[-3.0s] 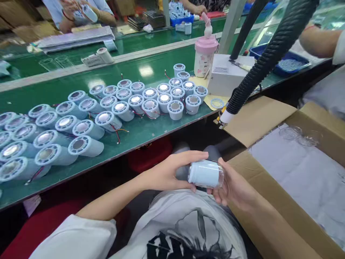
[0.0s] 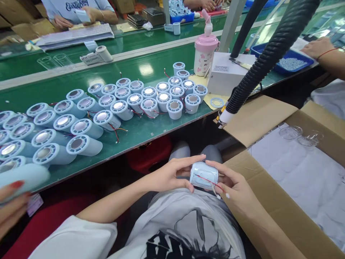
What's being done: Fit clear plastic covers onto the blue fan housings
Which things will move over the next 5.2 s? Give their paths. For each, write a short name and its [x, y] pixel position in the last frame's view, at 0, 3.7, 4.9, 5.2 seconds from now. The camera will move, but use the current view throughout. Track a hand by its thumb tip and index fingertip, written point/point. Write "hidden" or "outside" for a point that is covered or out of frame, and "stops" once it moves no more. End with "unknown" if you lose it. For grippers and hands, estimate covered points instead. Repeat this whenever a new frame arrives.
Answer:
blue fan housing: [204, 176] [152, 62] stops
clear plastic cover: [205, 177] [187, 63] stops
blue fan housing: hidden [92, 177] [183, 165] [185, 170]
left hand: [197, 196]/[208, 157] [86, 160]/[104, 159] [184, 177]/[186, 152] [185, 192]/[189, 153]
right hand: [211, 186]/[206, 164] [194, 169]/[182, 157] [197, 176]/[190, 161] [198, 183]/[193, 162]

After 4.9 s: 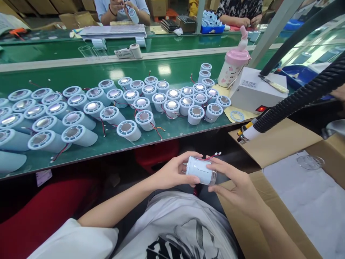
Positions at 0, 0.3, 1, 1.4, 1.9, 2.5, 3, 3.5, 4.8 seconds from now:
blue fan housing: [199, 170] [201, 176] [202, 179] [204, 180] [231, 149] [224, 146] [220, 172] [220, 181] [217, 184]
clear plastic cover: [205, 173] [207, 178] [207, 181] [208, 181] [232, 153] [227, 149] [227, 175] [227, 185] [220, 185]
left hand: [201, 183]/[203, 158] [200, 199]/[208, 159] [197, 203]/[209, 162] [198, 204]/[210, 163] [231, 153]/[235, 138] [217, 156]/[221, 136] [209, 195]/[226, 161] [212, 202]/[225, 161] [208, 206]/[222, 164]
right hand: [211, 185]/[207, 168] [213, 193]/[211, 170] [214, 184]/[211, 169] [217, 171]/[210, 175] [237, 150]/[225, 151] [232, 143]/[221, 150] [232, 159]/[218, 178] [240, 169]/[223, 189] [222, 200]/[224, 177]

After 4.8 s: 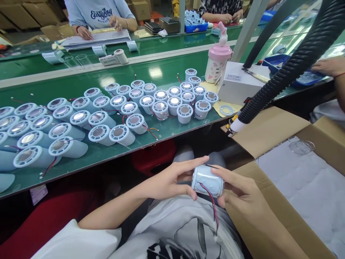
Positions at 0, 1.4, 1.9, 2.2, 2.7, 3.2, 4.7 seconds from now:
blue fan housing: [207, 181] [162, 69] [202, 63] stops
clear plastic cover: [209, 182] [163, 72] [201, 66] stops
blue fan housing: [137, 124] hidden [132, 132] [143, 121] [190, 166] [195, 166] [204, 175]
clear plastic cover: [302, 147] hidden hidden hidden [210, 164] [204, 168] [208, 175]
left hand: [200, 203]/[211, 160] [169, 61]/[166, 58] [132, 142]/[143, 130] [146, 120]/[149, 117] [199, 171]/[199, 161] [198, 185]/[203, 157] [197, 194]/[210, 160]

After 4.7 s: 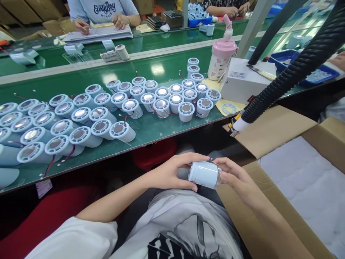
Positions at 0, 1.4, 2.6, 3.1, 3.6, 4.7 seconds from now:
blue fan housing: [204, 174] [206, 174] hidden [192, 59] stops
clear plastic cover: [208, 175] [209, 175] hidden [192, 61] stops
blue fan housing: [122, 132] [122, 132] hidden [116, 138] [153, 160] [196, 166]
clear plastic cover: hidden hidden hidden hidden [202, 175] [202, 167]
right hand: [218, 171]/[213, 165] [215, 189]/[212, 163] unknown

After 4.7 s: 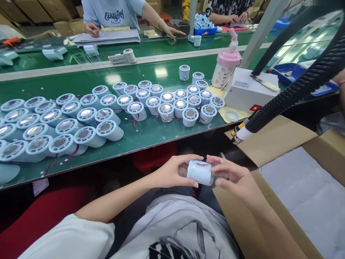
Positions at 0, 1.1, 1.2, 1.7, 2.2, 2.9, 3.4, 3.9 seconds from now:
blue fan housing: [199, 172] [205, 181] [205, 180] [223, 149] [225, 152] [219, 176] [216, 180] [219, 197]
clear plastic cover: [205, 173] [209, 182] [208, 181] [223, 151] [224, 154] [224, 178] [221, 182] [224, 199]
left hand: [199, 188]/[204, 159] [201, 202]/[213, 165] [200, 201]/[212, 165] [226, 151]/[226, 137] [219, 161]/[224, 143] [207, 196]/[229, 162] unknown
right hand: [212, 180]/[210, 173] [217, 190]/[213, 171] [217, 187]/[212, 171] [233, 155]/[227, 150] [232, 160]/[229, 150] [228, 192]/[230, 169] [230, 182]/[226, 172] [237, 182]/[227, 200]

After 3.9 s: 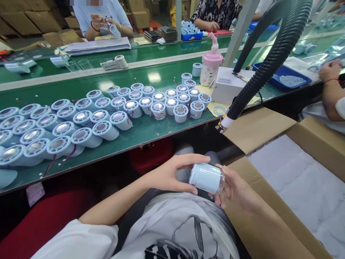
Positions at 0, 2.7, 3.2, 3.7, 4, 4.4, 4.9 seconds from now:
blue fan housing: [121, 120] hidden [133, 122] [169, 155] [185, 172] [197, 162] [201, 163]
clear plastic cover: hidden hidden hidden [205, 166] [208, 156] [204, 164] [206, 164]
left hand: [196, 201]/[212, 162] [139, 72]/[134, 76] [144, 122]/[131, 121] [166, 137]/[175, 153] [195, 164]/[197, 167] [200, 179]/[205, 153] [201, 176]/[205, 149]

